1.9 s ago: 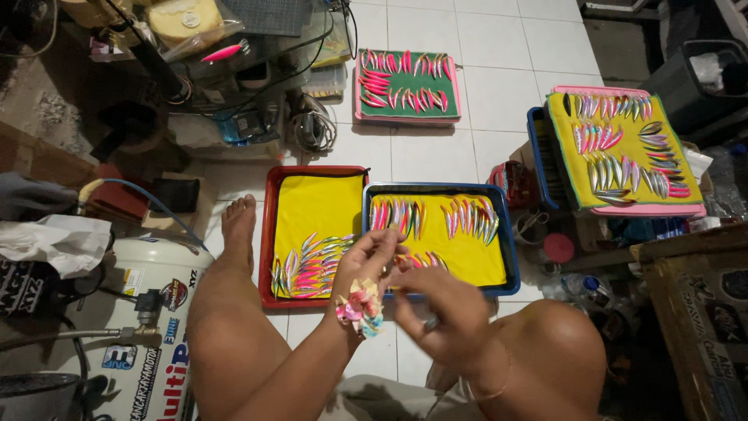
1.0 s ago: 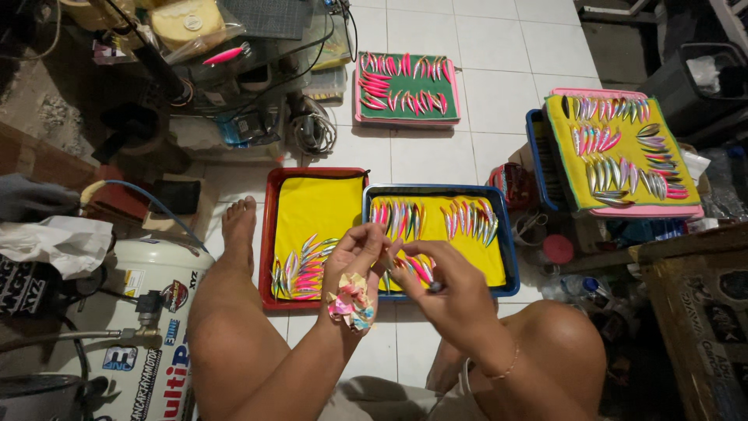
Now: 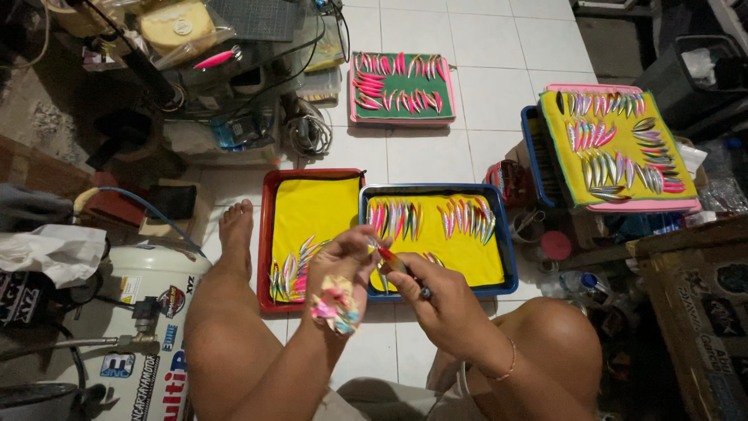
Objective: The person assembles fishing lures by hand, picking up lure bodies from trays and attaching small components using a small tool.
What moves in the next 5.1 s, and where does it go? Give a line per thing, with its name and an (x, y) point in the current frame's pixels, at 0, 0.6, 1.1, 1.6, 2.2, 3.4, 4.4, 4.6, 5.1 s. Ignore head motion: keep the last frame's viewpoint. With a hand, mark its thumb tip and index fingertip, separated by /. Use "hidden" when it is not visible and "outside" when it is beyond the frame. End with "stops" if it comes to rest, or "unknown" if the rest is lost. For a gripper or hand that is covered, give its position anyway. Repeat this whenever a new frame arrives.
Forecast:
red-headed fishing lure: (388, 256) (397, 253) (399, 255) (398, 253) (400, 253) (274, 252) hidden hidden hidden
small gray metal hand tool: (423, 291) (430, 289) (428, 289) (431, 288) (429, 285) (502, 262) hidden hidden hidden
left hand: (368, 242)/(364, 247) (374, 236)/(388, 236) (392, 248)/(383, 225) (336, 216)/(345, 241) (355, 224)/(355, 222) (263, 265)/(267, 270) (345, 142)/(347, 139) (318, 145)/(329, 184) (278, 158)/(300, 193)
right hand: (394, 279)/(384, 267) (401, 276)/(391, 261) (401, 276)/(391, 259) (403, 274)/(392, 264) (409, 274)/(406, 255) (470, 243)/(469, 240) (554, 196)/(553, 202) (495, 235)/(493, 244) (463, 224)/(465, 228)

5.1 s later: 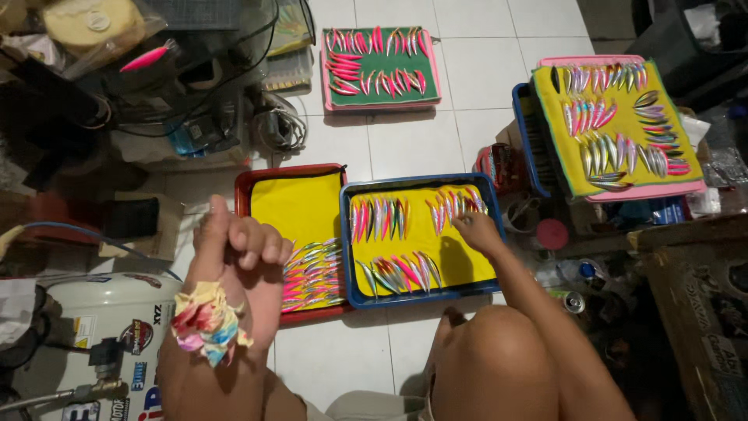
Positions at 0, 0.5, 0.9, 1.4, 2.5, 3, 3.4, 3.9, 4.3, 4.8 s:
blue-green and silver fishing lure: (367, 277) (367, 277) (367, 277) (366, 277) (351, 292) (381, 368) (384, 376) (388, 378) (402, 360) (390, 332)
left hand: (209, 201)/(241, 245) (193, 226)/(229, 260) (155, 246)/(184, 317) (182, 260)/(193, 248) (336, 273)/(360, 254) (383, 331)/(407, 341) (390, 327)/(407, 339) (400, 325)/(414, 343) (413, 334)/(418, 326) (403, 340)/(399, 324)
right hand: (452, 220)/(455, 222) (422, 172)/(427, 172) (412, 200)/(413, 198) (366, 287)/(381, 282) (371, 310)/(375, 292) (422, 325)/(411, 312) (411, 321)/(408, 315) (420, 323)/(415, 319) (421, 319)/(421, 323) (425, 316)/(429, 317)

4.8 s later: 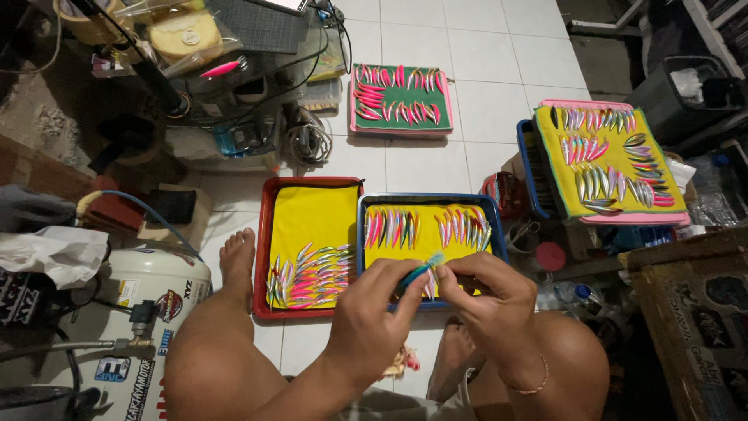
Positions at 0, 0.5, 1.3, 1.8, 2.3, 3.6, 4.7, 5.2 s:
blue-green and silver fishing lure: (413, 278) (453, 297) hidden hidden (372, 139) hidden (346, 144) (355, 174)
left hand: (425, 279)/(422, 268) (393, 254)/(406, 249) (427, 287)/(420, 288) (414, 280)/(406, 279) (383, 243)/(384, 244) (383, 260)/(382, 241) (389, 230)/(387, 210) (395, 228)/(393, 202)
right hand: (441, 270)/(444, 273) (453, 262)/(443, 252) (452, 292)/(455, 288) (417, 270)/(421, 269) (402, 273)/(404, 271) (422, 295)/(403, 276) (400, 256)/(396, 259) (407, 252)/(408, 253)

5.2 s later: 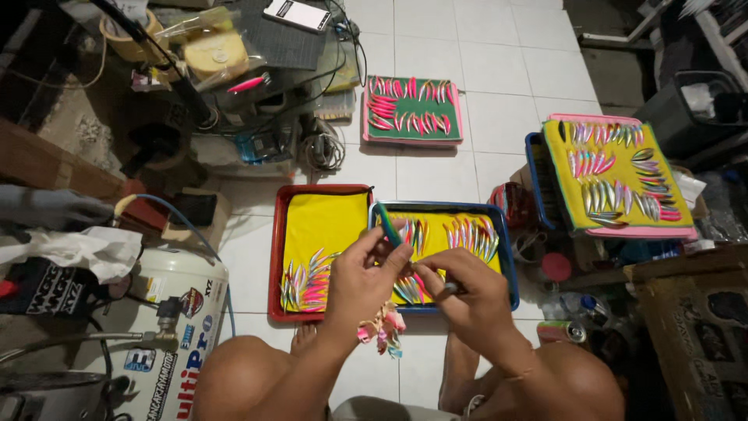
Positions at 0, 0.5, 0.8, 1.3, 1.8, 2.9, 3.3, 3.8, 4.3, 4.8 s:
blue-green and silver fishing lure: (389, 229) (393, 225) (394, 228) (398, 240) (386, 241) (399, 262) (424, 269) (432, 289) (432, 281) (428, 271)
small gray metal hand tool: (450, 288) (462, 266) (463, 275) (462, 264) (483, 267) (493, 261) (492, 260) (487, 260) stops
left hand: (409, 247)/(408, 222) (396, 246)/(395, 224) (409, 248)/(407, 222) (406, 252)/(414, 238) (399, 246)/(404, 235) (433, 264)/(429, 249) (431, 267)/(427, 267) (431, 266)/(444, 280) (432, 272)/(446, 278) (436, 272)/(431, 267)
right hand: (421, 271)/(422, 272) (426, 270)/(421, 266) (422, 272)/(418, 261) (431, 252)/(434, 281) (453, 250)/(429, 264) (449, 258)/(449, 253) (452, 262)/(452, 260) (449, 263)/(451, 259) (450, 264)/(451, 261) (442, 257)/(442, 259)

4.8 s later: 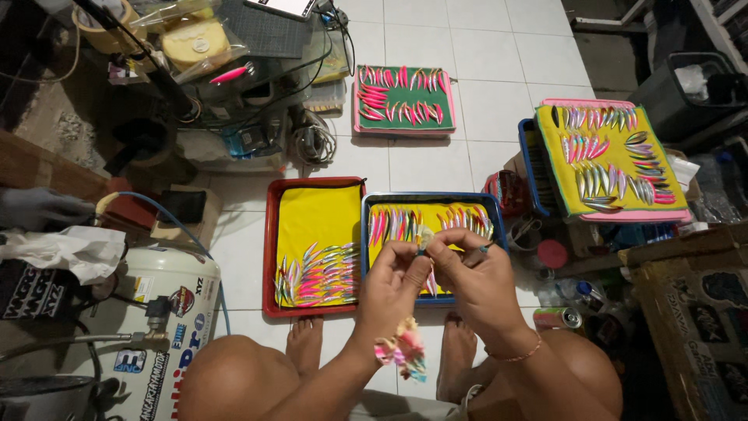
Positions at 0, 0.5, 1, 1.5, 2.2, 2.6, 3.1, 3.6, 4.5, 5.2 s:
blue-green and silver fishing lure: (418, 260) (417, 270) (395, 259) (396, 244) (406, 247) (406, 246) (415, 241) (412, 244) (410, 255) (277, 185)
small gray metal hand tool: (480, 251) (471, 252) (429, 333) (441, 302) (435, 277) (436, 276) (448, 271) (445, 272) (458, 275) (493, 272)
left hand: (426, 260)/(421, 256) (416, 253)/(428, 273) (394, 233)/(402, 233) (383, 230)/(394, 238) (383, 227)/(384, 235) (384, 214)/(403, 228) (341, 204)/(360, 230) (382, 227)/(382, 225) (385, 251)/(393, 248) (244, 181)/(237, 178)
right hand: (432, 244)/(433, 247) (437, 247)/(432, 255) (404, 300)/(396, 287) (406, 278)/(405, 248) (406, 263)/(396, 245) (408, 259)/(397, 245) (415, 255)/(406, 246) (418, 256)/(409, 239) (422, 262)/(400, 249) (451, 247)/(446, 246)

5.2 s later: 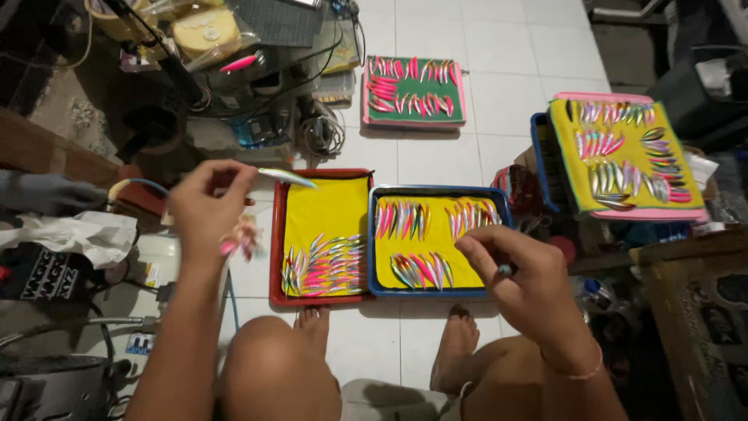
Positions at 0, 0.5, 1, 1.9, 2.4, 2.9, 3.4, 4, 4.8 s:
blue-green and silver fishing lure: (286, 178) (290, 224) (297, 236) hidden hidden hidden (296, 242) stops
green and silver fishing lure: (400, 272) (400, 272) (400, 272) (400, 272) (400, 272) (389, 263) (386, 235) (429, 294) (428, 303)
small gray metal hand tool: (504, 270) (456, 275) (441, 269) hidden hidden hidden hidden hidden hidden
left hand: (254, 174)/(247, 170) (281, 234)/(279, 234) (282, 242)/(287, 242) (329, 225)/(327, 174) (285, 187)/(277, 194) (307, 194)/(301, 190) (391, 217)/(406, 224) (431, 263)/(438, 276) (446, 270)/(445, 282)
right hand: (462, 244)/(457, 243) (429, 263)/(429, 249) (428, 258)/(418, 251) (437, 268)/(451, 264) (403, 279)/(406, 283) (390, 262)/(398, 275) (387, 267)/(404, 234) (458, 264)/(452, 253) (460, 264)/(456, 265)

